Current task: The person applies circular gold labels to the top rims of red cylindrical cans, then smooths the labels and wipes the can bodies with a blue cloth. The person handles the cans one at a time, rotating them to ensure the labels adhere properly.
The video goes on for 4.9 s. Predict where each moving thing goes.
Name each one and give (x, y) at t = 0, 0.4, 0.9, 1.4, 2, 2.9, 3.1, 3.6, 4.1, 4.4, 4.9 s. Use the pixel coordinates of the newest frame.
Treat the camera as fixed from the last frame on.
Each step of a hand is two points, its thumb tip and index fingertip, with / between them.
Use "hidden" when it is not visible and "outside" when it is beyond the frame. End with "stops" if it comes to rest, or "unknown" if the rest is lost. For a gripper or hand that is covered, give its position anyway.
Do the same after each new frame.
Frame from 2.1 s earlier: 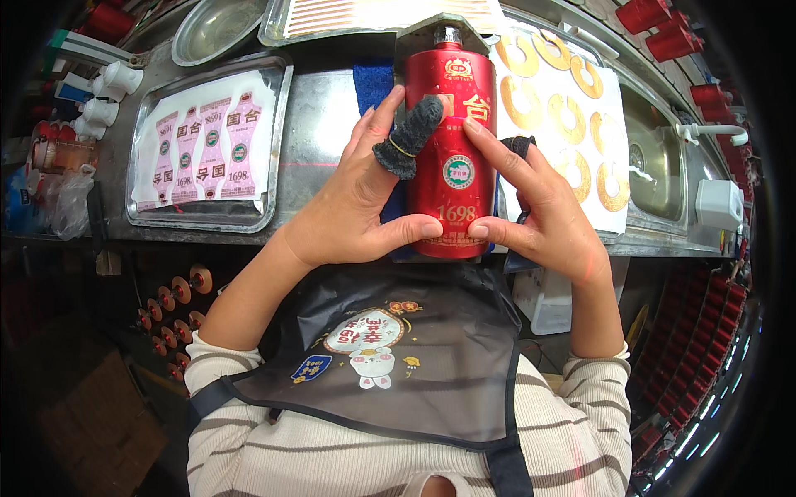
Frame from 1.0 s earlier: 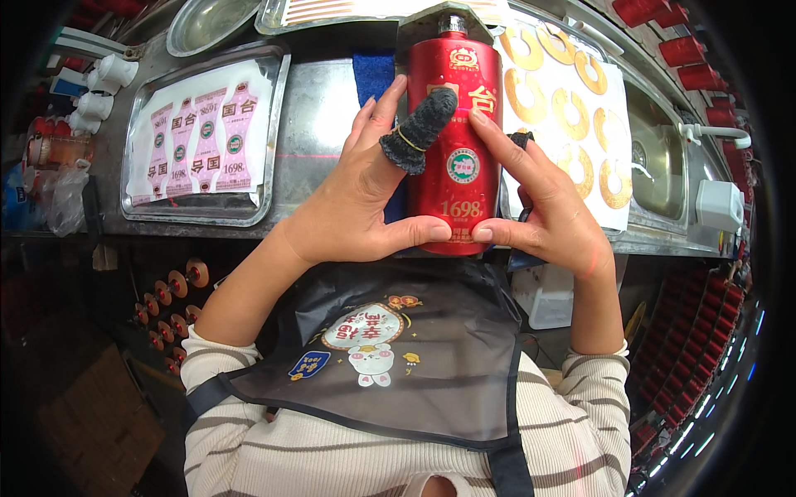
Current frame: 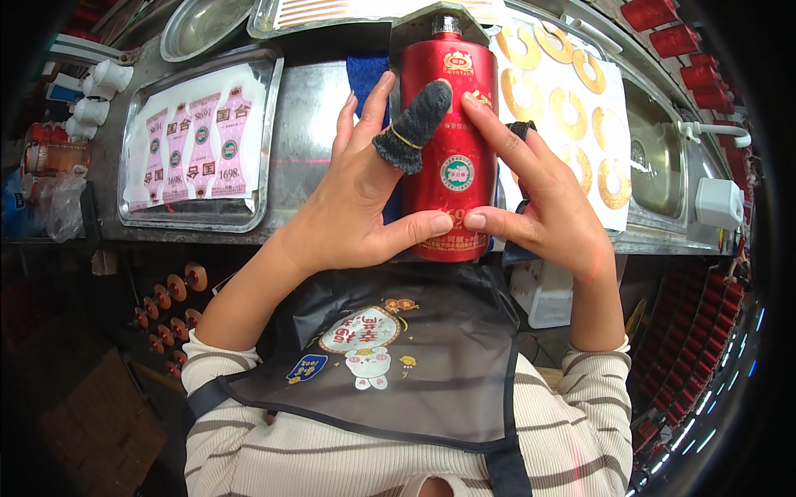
dark blue squeegee pad: (519, 248) (519, 252) (520, 255) (521, 239) (523, 254) (526, 274) (514, 278) (514, 277) (507, 282) (505, 276) (536, 174)
left hand: (444, 231)/(449, 108) (438, 232)/(431, 103) (434, 244)/(425, 108) (441, 237)/(427, 104) (437, 231)/(426, 95) (412, 229)/(380, 112) (424, 235)/(384, 120) (413, 214)/(367, 114) (425, 231)/(385, 121) (425, 230)/(387, 122) (448, 249)/(392, 129)
right hand: (466, 227)/(476, 107) (467, 229)/(473, 104) (472, 245)/(475, 114) (467, 230)/(478, 97) (465, 217)/(468, 95) (487, 222)/(500, 131) (478, 228)/(494, 144) (479, 229)/(492, 145) (471, 237)/(491, 145) (474, 228)/(490, 142) (524, 183)/(533, 135)

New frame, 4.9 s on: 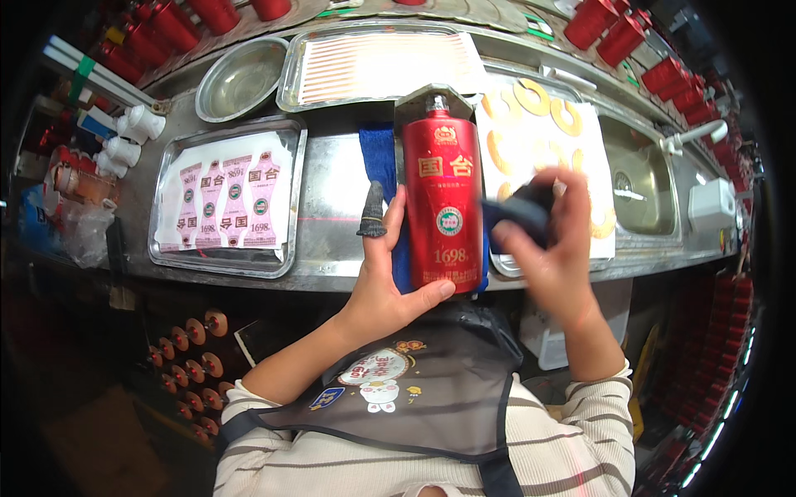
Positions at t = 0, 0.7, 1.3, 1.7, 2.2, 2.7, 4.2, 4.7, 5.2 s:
dark blue squeegee pad: (517, 217) (498, 177) (522, 176) (481, 152) (464, 275) (501, 279) (489, 312) (477, 202) (507, 184)
left hand: (451, 288)/(401, 191) (447, 248)/(444, 206) (448, 171)/(431, 157) (456, 274)/(450, 251) (422, 275)/(409, 226) (429, 271)/(422, 227) (421, 256)/(418, 225) (427, 237)/(415, 217) (433, 166)/(413, 165)
right hand: (509, 227)/(512, 187) (490, 167)/(505, 149) (520, 162)/(533, 150) (482, 162)/(480, 143) (473, 297)/(462, 287) (500, 260)/(509, 258) (470, 267)/(486, 261) (477, 192)/(489, 169) (498, 171)/(511, 158)

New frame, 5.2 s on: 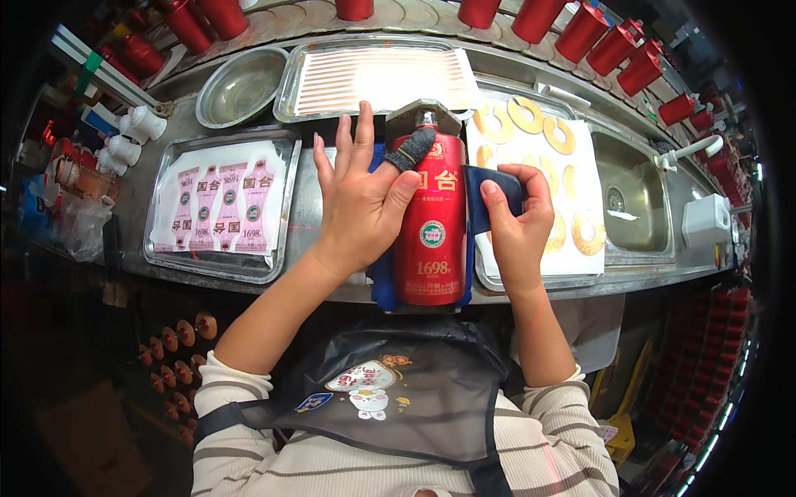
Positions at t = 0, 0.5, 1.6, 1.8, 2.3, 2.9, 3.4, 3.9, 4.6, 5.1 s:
dark blue squeegee pad: (493, 198) (513, 212) (471, 291) (460, 299) (487, 295) (491, 254) (519, 221) (488, 166) (482, 156) (501, 159)
sheet of gold stripe decals: (383, 80) (383, 80) (383, 80) (383, 80) (383, 80) (383, 80) (383, 80) (377, 91) (362, 87) (362, 95)
left hand: (417, 179)/(400, 179) (444, 265)/(424, 249) (428, 190)/(400, 152) (436, 184)/(403, 152) (478, 199)/(448, 182) (299, 123)/(292, 124) (307, 77)/(308, 66) (316, 62)/(295, 53) (287, 82)/(278, 68) (289, 67)/(276, 60)
right hand: (484, 185)/(497, 172) (503, 202)/(516, 184) (444, 297)/(467, 274) (421, 303)/(459, 281) (469, 264)/(483, 258) (491, 246)/(502, 228) (518, 195)/(520, 190) (471, 127)/(470, 119) (464, 125)/(461, 118) (485, 122)/(486, 111)

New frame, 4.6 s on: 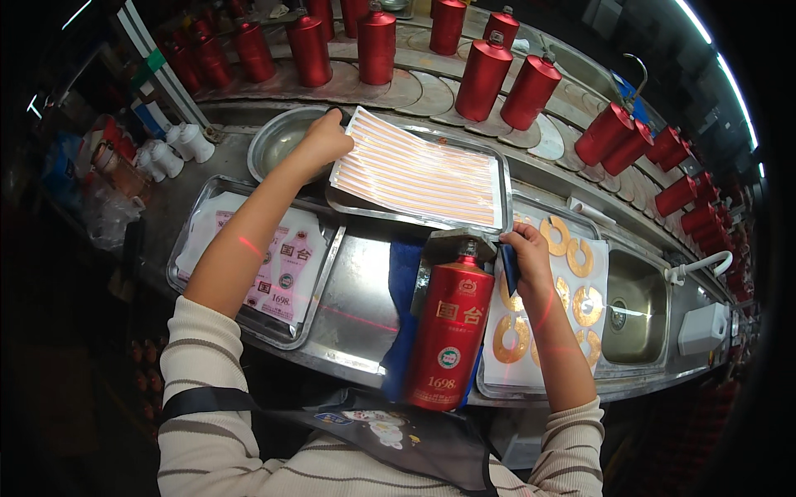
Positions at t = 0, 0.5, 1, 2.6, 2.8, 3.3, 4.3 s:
red cylindrical bottle: (450, 331) (450, 331) (450, 331) (450, 331) (450, 331) (450, 331) (471, 332)
dark blue squeegee pad: (510, 267) (526, 274) (537, 292) (492, 425) (492, 424) (489, 424) hidden
sheet of gold stripe decals: (417, 174) (412, 176) (412, 180) (436, 252) stops
left hand: (343, 145)/(337, 125) (348, 127)/(336, 113) (349, 124)/(344, 110) (405, 380)/(398, 357) (406, 378)/(399, 359) (414, 374)/(404, 364) (443, 388)/(426, 327)
right hand: (502, 235)/(500, 225) (521, 238)/(525, 223) (534, 252)/(536, 236) (482, 388)/(484, 392) (482, 387)/(484, 391) (480, 388)/(483, 393) (471, 386)/(482, 392)

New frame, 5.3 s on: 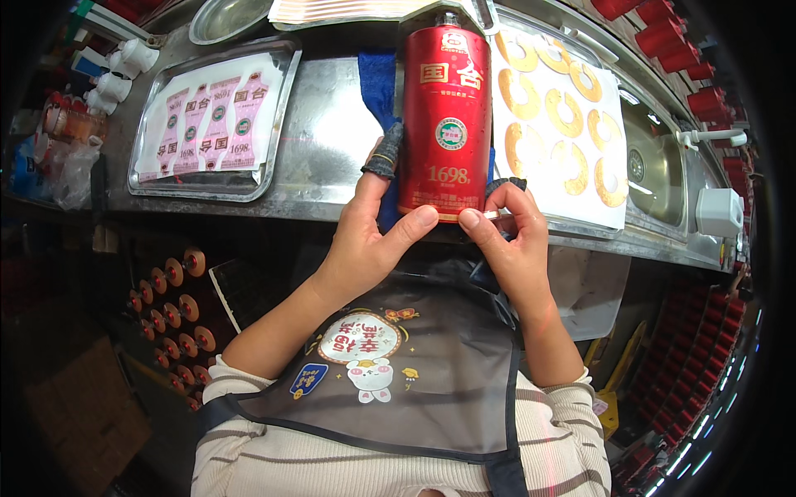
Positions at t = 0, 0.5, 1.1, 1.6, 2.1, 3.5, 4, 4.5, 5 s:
red cylindrical bottle: (446, 119) (445, 119) (445, 121) (446, 121) (445, 120) (440, 121) (440, 122) (426, 127) (438, 121)
thin gold strip label: (448, 217) (448, 218) (448, 220) (453, 221) (460, 222) (463, 223) (466, 222) (463, 215) (448, 213)
left hand: (434, 212)/(402, 137) (429, 212)/(404, 143) (428, 214)/(407, 149) (434, 217)/(405, 151) (438, 226)/(410, 152) (435, 216)/(421, 156) (434, 215)/(421, 157) (426, 262)/(415, 240) (424, 262)/(393, 252)
right hand: (461, 211)/(488, 221) (456, 216)/(484, 220) (458, 216)/(485, 222) (463, 214)/(488, 226) (481, 206)/(492, 220) (475, 215)/(496, 215) (480, 212)/(498, 216) (482, 208)/(497, 210) (470, 208)/(491, 213)

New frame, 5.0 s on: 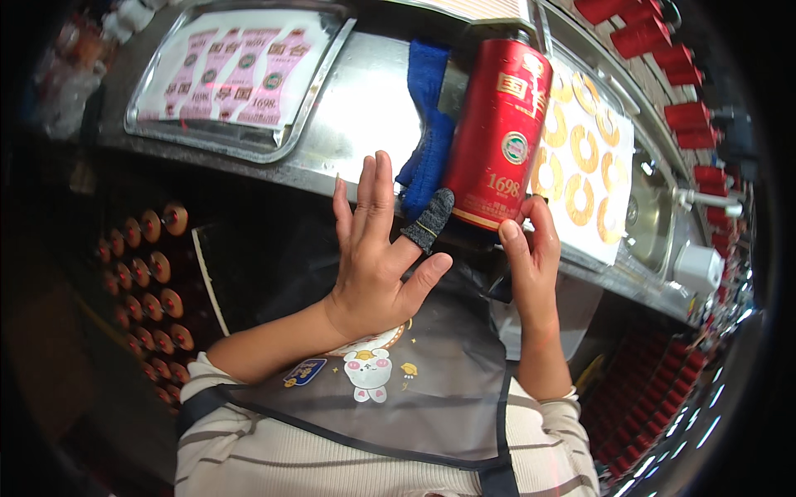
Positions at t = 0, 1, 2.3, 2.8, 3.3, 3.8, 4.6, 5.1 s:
red cylindrical bottle: (500, 130) (488, 124) (492, 126) (484, 129) (497, 128) (483, 128) (490, 126) (482, 128)
dark blue squeegee pad: (501, 288) hidden hidden (532, 297) (523, 299) (525, 299) (512, 293) (522, 295)
left hand: (446, 264)/(410, 248) (466, 221)/(485, 178) (468, 223)/(508, 180) (408, 234)/(437, 208) (474, 232)/(506, 212) (410, 244)/(429, 208) (457, 219)/(496, 182) (416, 233)/(442, 213)
right hand: (497, 220)/(511, 229) (496, 236)/(502, 236) (499, 238)/(503, 240) (515, 240)/(516, 244) (507, 234)/(506, 239) (512, 237)/(512, 243) (500, 229)/(501, 233) (509, 231)/(509, 238)

